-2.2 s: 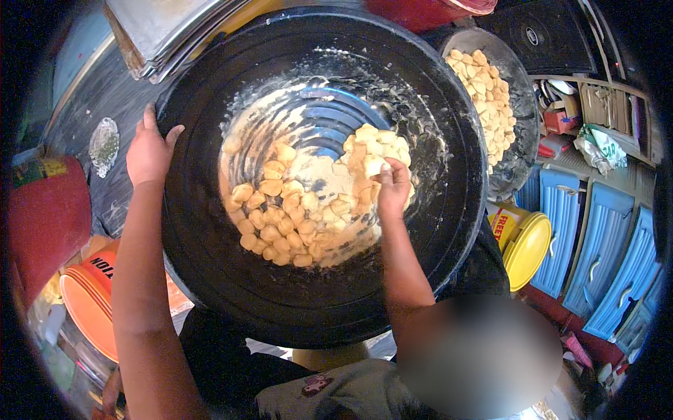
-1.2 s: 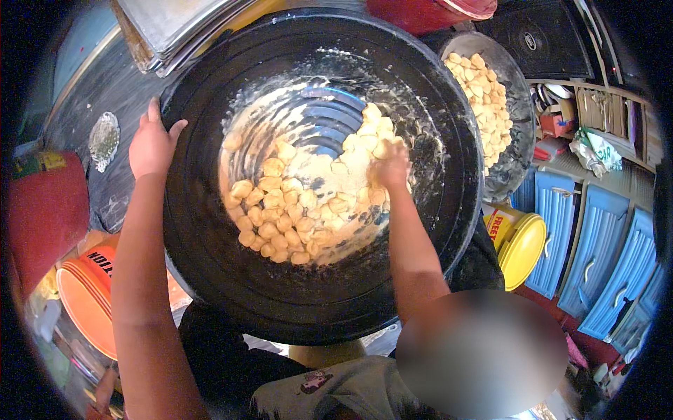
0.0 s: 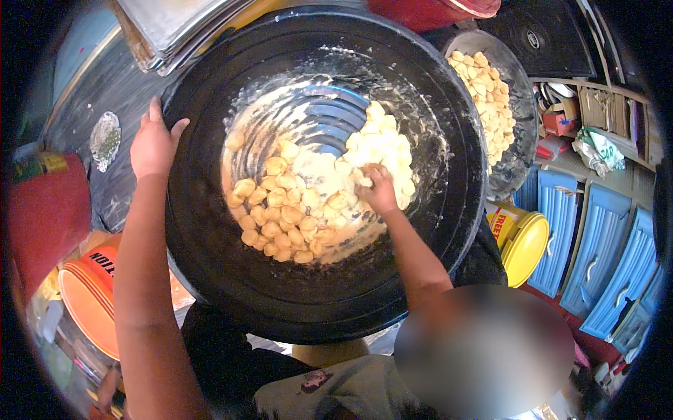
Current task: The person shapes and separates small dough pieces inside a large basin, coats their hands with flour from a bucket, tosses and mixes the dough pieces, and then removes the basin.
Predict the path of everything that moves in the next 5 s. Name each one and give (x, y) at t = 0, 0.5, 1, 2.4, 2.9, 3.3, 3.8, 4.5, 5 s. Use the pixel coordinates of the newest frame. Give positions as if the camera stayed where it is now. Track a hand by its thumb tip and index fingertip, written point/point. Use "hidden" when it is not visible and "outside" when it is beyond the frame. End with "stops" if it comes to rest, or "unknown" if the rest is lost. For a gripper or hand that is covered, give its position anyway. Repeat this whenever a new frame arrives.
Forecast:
large black basin: (322, 172) (321, 174) (318, 173) (327, 173) (324, 173) (324, 171) (327, 171) (283, 182) (250, 191)
bunch of small pale dough pieces: (318, 194) (317, 195) (315, 195) (320, 195) (317, 195) (318, 195) (312, 194) (297, 202) (323, 198)
left hand: (183, 119)/(155, 98) (182, 121)/(153, 99) (179, 121)/(151, 99) (182, 118)/(155, 96) (180, 120)/(154, 99) (181, 119)/(154, 98) (180, 122)/(153, 101) (181, 117)/(154, 95) (179, 105)/(175, 94)
right hand: (361, 188)/(364, 173) (368, 157)/(368, 141) (339, 214)/(340, 200) (374, 161)/(379, 153) (367, 171)/(374, 158) (350, 188)/(355, 175) (356, 147)/(355, 130) (337, 191)/(326, 177) (369, 148)/(376, 143)

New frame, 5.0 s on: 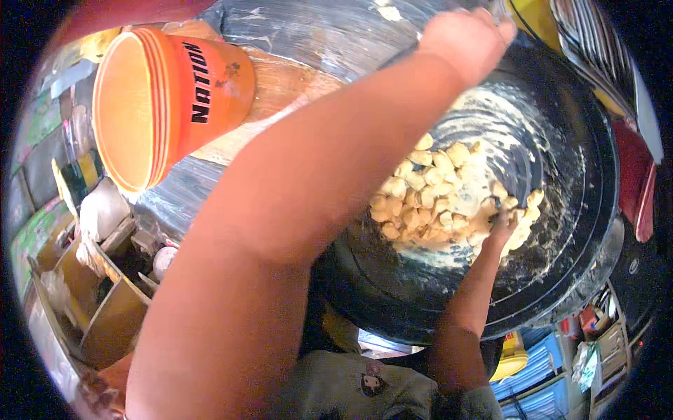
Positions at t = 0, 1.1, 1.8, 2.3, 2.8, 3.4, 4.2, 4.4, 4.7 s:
large black basin: (463, 181) (466, 183) (464, 185) (465, 184) (465, 187) (472, 188) (485, 191) stops
left hand: (493, 45)/(493, 29) (491, 38)/(497, 28) (488, 42)/(500, 28) (491, 42)/(497, 26) (494, 51)/(499, 29) (490, 54)/(496, 19) stops
right hand: (505, 209)/(508, 208) (504, 196)/(509, 181) (517, 217)/(524, 206) (455, 236)/(476, 221) (498, 210)/(500, 205) (514, 209)/(530, 215) (529, 221)/(532, 219) (500, 211)/(514, 214) (498, 224)/(502, 223)

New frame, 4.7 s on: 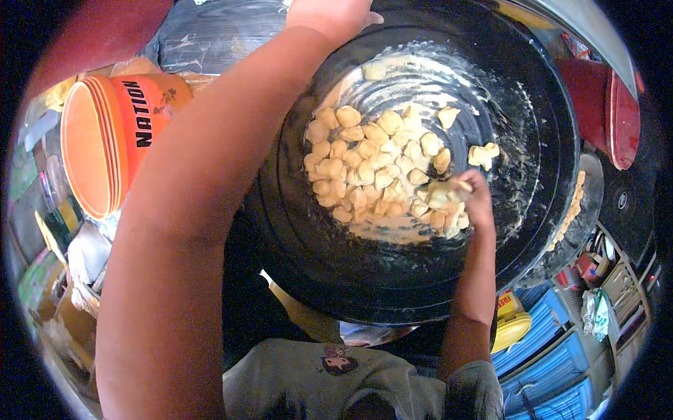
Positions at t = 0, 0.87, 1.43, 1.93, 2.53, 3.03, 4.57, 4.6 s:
large black basin: (410, 145) (413, 149) (414, 156) (409, 155) (427, 159) (416, 148) (437, 167) (422, 159)
bunch of small pale dough pieces: (381, 169) (380, 167) (379, 163) (371, 162) (379, 141) (366, 155) (383, 173) (373, 164)
right hand: (454, 186)/(458, 185) (467, 168)/(459, 163) (445, 193)/(454, 201) (410, 231)/(392, 223) (461, 100)/(466, 106) (378, 170)/(373, 161) (367, 148)/(353, 143) (364, 132)/(352, 125)

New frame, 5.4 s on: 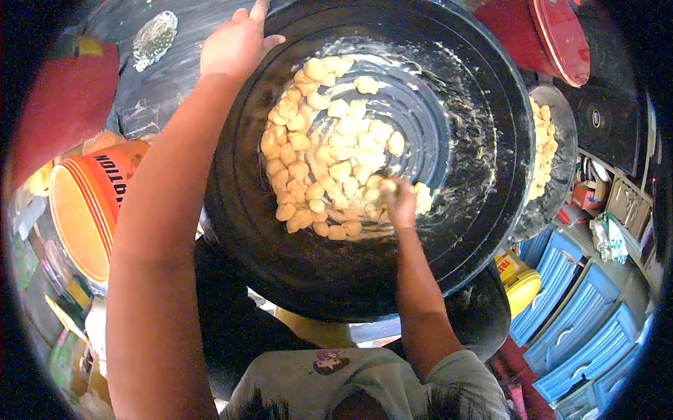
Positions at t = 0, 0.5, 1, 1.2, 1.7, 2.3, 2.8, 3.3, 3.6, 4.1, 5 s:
right hand: (384, 190)/(392, 184) (395, 178)/(402, 169) (470, 152)/(463, 142) (386, 185)/(396, 161) (448, 167)/(441, 163) (421, 180)/(424, 175) (404, 178)/(412, 172) (386, 182)/(403, 171) (392, 194)/(388, 179) (415, 156)/(427, 143) (368, 174)/(372, 167)

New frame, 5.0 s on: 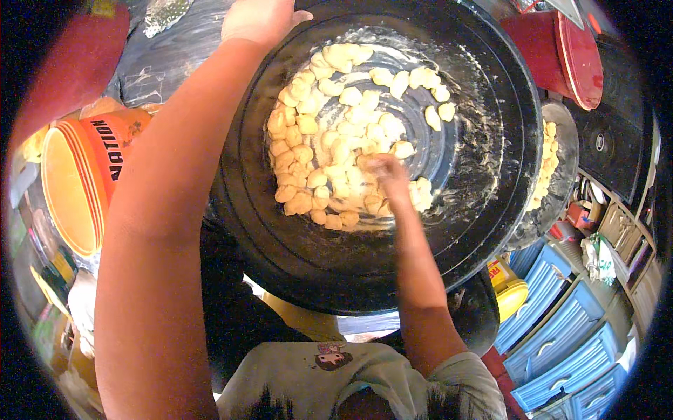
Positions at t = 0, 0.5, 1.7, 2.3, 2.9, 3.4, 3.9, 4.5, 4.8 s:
right hand: (371, 165)/(376, 159) (366, 168)/(370, 148) (367, 173)/(381, 162) (388, 171)/(403, 160) (406, 153)/(400, 143) (338, 161)/(343, 148) (369, 174)/(377, 164) (375, 191)/(379, 197) (378, 163)/(374, 156)

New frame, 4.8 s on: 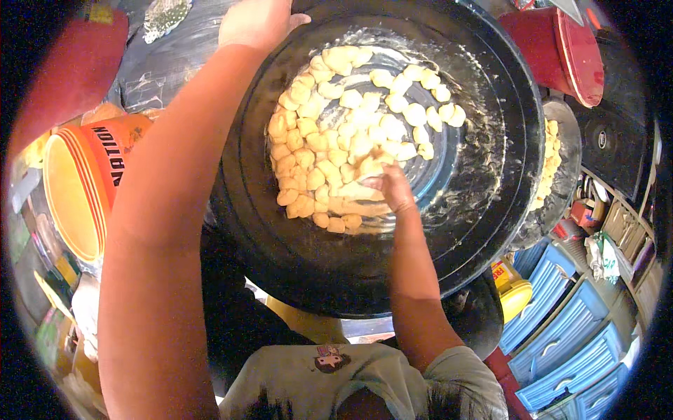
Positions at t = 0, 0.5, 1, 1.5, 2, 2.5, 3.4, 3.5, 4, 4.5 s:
large black basin: (375, 140) (385, 144) (391, 146) (397, 137) (409, 152) (386, 145) (382, 154) stops
left hand: (306, 16)/outside (313, 18)/outside (142, 192)/(130, 171) (114, 152)/(97, 143) (161, 161)/(164, 154) (70, 174)/(72, 169) (395, 270)/(398, 232) (384, 261)/(385, 215) (360, 247)/(349, 172) (327, 272)/(315, 190)
right hand: (381, 165)/(377, 159) (410, 178)/(408, 161) (320, 284)/(328, 245) (316, 275)/(317, 252) (317, 294)/(314, 259) (300, 287)/(300, 254) (408, 214)/(395, 200) (411, 205)/(406, 189) (413, 200)/(404, 192) (368, 169)/(366, 147)

